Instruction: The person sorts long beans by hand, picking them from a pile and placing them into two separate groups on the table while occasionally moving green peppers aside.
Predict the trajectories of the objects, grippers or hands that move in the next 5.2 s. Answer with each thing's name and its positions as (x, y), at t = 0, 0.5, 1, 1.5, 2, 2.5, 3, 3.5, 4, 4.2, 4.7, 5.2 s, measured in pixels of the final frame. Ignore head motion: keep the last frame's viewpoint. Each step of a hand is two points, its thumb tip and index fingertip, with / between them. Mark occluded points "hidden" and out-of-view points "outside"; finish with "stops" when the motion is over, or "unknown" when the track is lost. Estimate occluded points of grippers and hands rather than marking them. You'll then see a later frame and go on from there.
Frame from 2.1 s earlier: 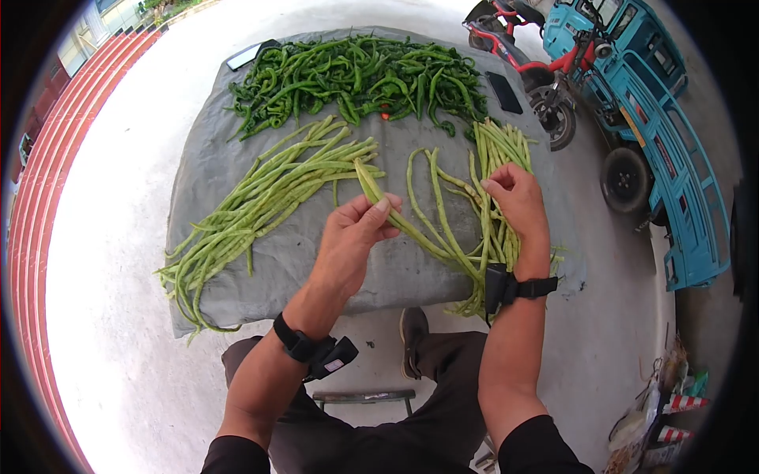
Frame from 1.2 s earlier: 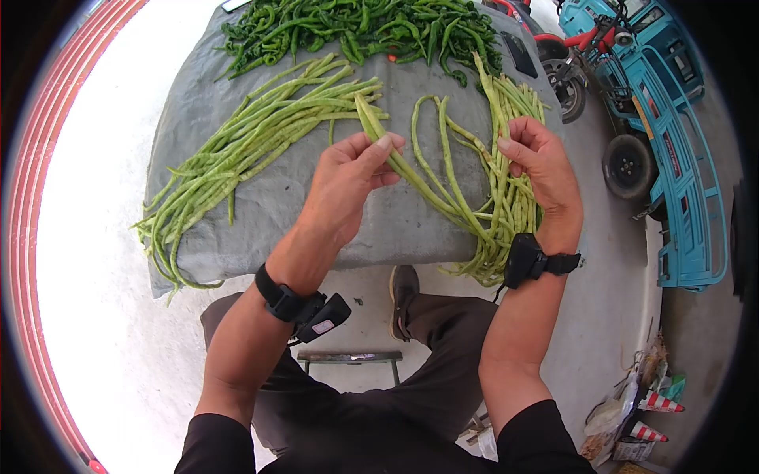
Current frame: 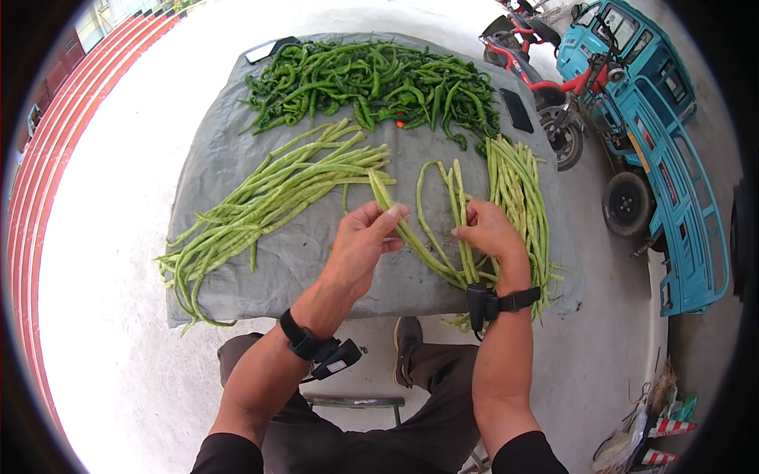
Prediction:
bunch of long green beans: (413, 241) (414, 240) (419, 240) (421, 236) (422, 243) (427, 248) (415, 244) (413, 243) (413, 243) (414, 249) stops
pale green long bean: (465, 231) (458, 220) (430, 223) (422, 219) (444, 220) (427, 240) hidden hidden hidden hidden hidden hidden
left hand: (397, 208)/(407, 213) (397, 204)/(407, 208) (397, 208)/(412, 203) (403, 204)/(415, 206) (400, 207)/(413, 208) (408, 209)/(423, 210) (399, 210)/(410, 215) (392, 206)/(404, 213) (391, 206)/(404, 202) (391, 209)/(402, 200) (390, 212)/(402, 204) (390, 212)/(396, 204)
right hand: (455, 230)/(470, 224) (453, 241)/(455, 227) (431, 248)/(432, 236) (425, 251)/(432, 237) (438, 231)/(448, 237) (426, 257)/(438, 254) (428, 224)/(440, 215) (439, 236)/(441, 224) (433, 249)/(427, 239) stops

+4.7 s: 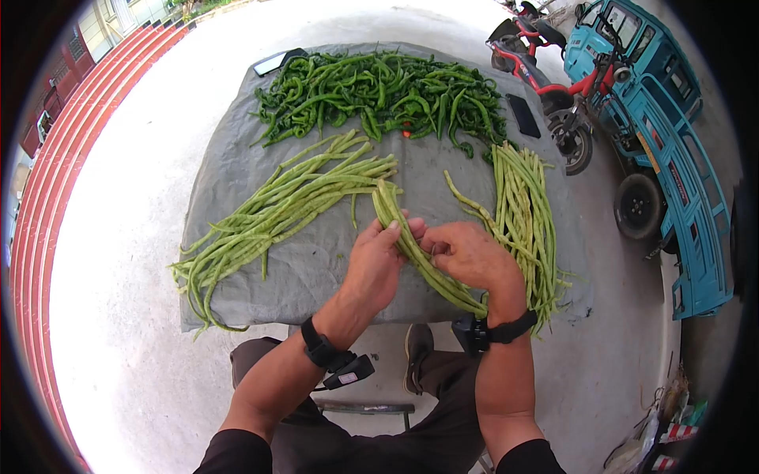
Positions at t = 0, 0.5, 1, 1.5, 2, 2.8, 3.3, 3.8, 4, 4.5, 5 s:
bunch of long green beans: (420, 258) (416, 258) (416, 257) (402, 242) (423, 236) (337, 233) (314, 228) (305, 229) (360, 229) (381, 236) (387, 246)
left hand: (396, 222)/(408, 214) (396, 222)/(402, 213) (394, 220)/(400, 211) (390, 213)/(397, 206) (402, 199)/(422, 198) (217, 156)/(232, 161) (204, 161)/(219, 161) (275, 151)/(306, 161) (381, 196)/(393, 199) (403, 229)/(405, 176) (421, 250)/(423, 212)
right hand: (440, 258)/(432, 252) (439, 260)/(431, 251) (426, 254)/(426, 243) (394, 241)/(398, 217) (397, 222)/(392, 223) (391, 284)/(394, 258) (391, 294)/(384, 268) (408, 212)/(403, 194) (409, 206)/(404, 178) (396, 213)/(398, 188) (421, 205)/(422, 186)

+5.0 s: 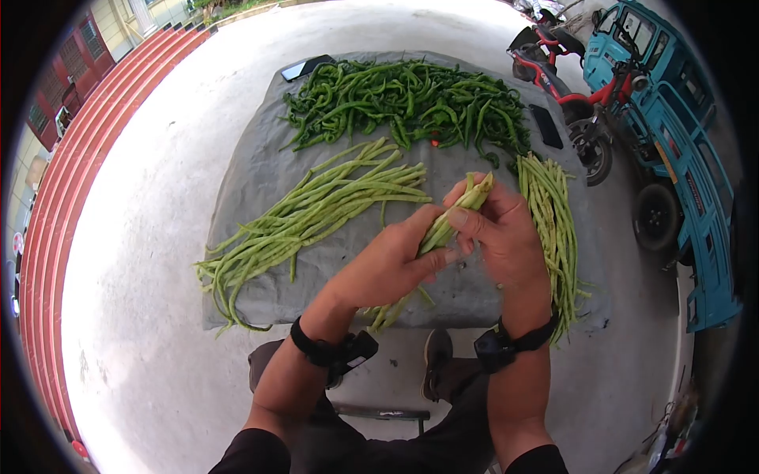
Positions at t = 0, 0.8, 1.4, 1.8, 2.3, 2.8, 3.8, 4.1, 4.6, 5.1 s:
bunch of long green beans: (421, 251) (374, 216) (273, 214) (291, 199) (318, 218) (315, 214) (314, 224) (317, 223) (324, 221) (324, 221)
left hand: (453, 257)/(455, 220) (329, 254)/(318, 215) (195, 245)/(196, 222) (184, 232)/(187, 212) (210, 258)/(208, 218) (327, 233)/(327, 204) (325, 234)/(325, 218) (325, 232)/(325, 216) (329, 239)/(326, 218) (336, 227)/(327, 208)
right hand: (455, 213)/(456, 195) (549, 169)/(538, 156) (431, 165)/(422, 161) (426, 164)/(423, 163) (408, 168)/(410, 170) (408, 167)/(411, 168) (407, 173)/(406, 174) (418, 179)/(423, 169) (423, 185)/(433, 171) (439, 170)/(447, 159)

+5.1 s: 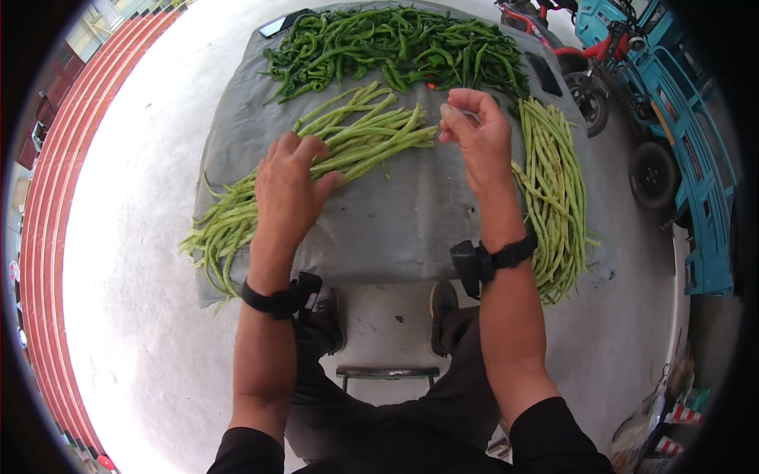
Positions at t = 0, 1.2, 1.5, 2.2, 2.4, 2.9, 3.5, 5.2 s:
crooked yellowish long bean: (525, 181) (525, 181) (525, 181) (525, 181) (525, 181) (525, 181) (525, 181) (512, 174)
left hand: (333, 176)/(322, 154) (384, 150)/(379, 148) (391, 151)/(388, 150) (386, 143)/(381, 144) (385, 143)/(380, 144) (387, 147)/(382, 145) (397, 152)/(392, 153) (386, 154)/(380, 154)
right hand: (444, 107)/(451, 97) (522, 103)/(515, 92) (549, 110)/(528, 94) (537, 107)/(521, 109) (539, 108)/(523, 110) (537, 107)/(518, 112) (539, 107)/(521, 114) (509, 170)/(510, 163)

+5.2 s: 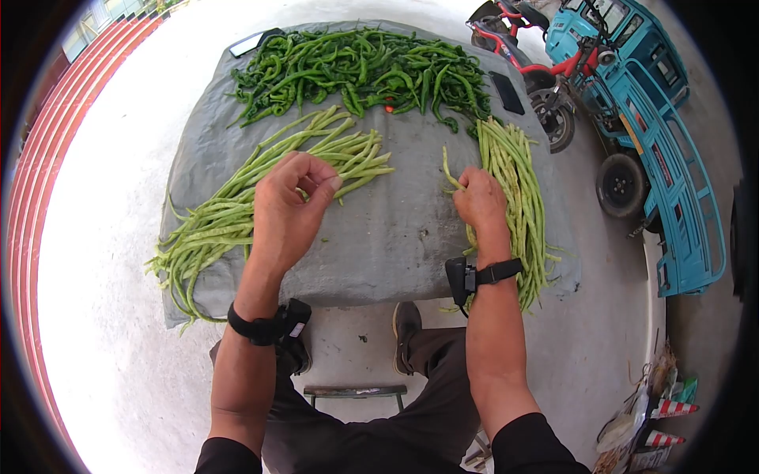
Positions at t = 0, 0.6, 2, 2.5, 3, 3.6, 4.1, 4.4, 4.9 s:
crooked yellowish long bean: (467, 196) (425, 194) (350, 191) (371, 172) (372, 171) (298, 170) (305, 180) stops
left hand: (334, 182)/(329, 182) (360, 181)/(358, 172) (305, 151)/(319, 142) (359, 179)/(362, 172) (337, 186)/(335, 174) (238, 189)/(239, 175) (248, 182)/(245, 171) (273, 175)/(269, 170) (298, 168)/(296, 166)
right hand: (465, 191)/(466, 185) (409, 184)/(412, 174) (355, 177)/(352, 184) (393, 146)/(382, 153) (439, 131)/(432, 132) (376, 136)/(373, 135) (419, 144)/(427, 136) (462, 160)/(471, 154) (529, 185)/(543, 172)

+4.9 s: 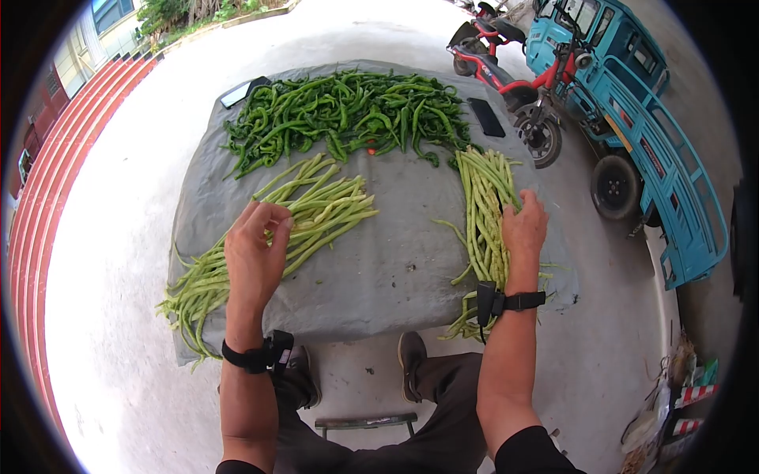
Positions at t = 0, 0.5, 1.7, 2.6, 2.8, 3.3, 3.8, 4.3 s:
straight green long bean: (518, 207) (510, 212) (474, 202) (357, 247) (326, 237) (298, 266) (283, 272) (306, 262)
left hand: (285, 221)/(284, 219) (286, 221)/(285, 219) (341, 243)/(339, 240) (328, 220)/(347, 215) (259, 197)/(279, 189) (241, 200)/(264, 182) (260, 201)/(280, 187) (289, 205)/(310, 197)
right hand: (510, 208)/(524, 193) (497, 208)/(507, 200) (466, 206)/(481, 196) (376, 269)/(384, 250) (387, 276)/(396, 257) (376, 329)/(373, 308) (352, 322)/(355, 311) (430, 238)/(445, 229)

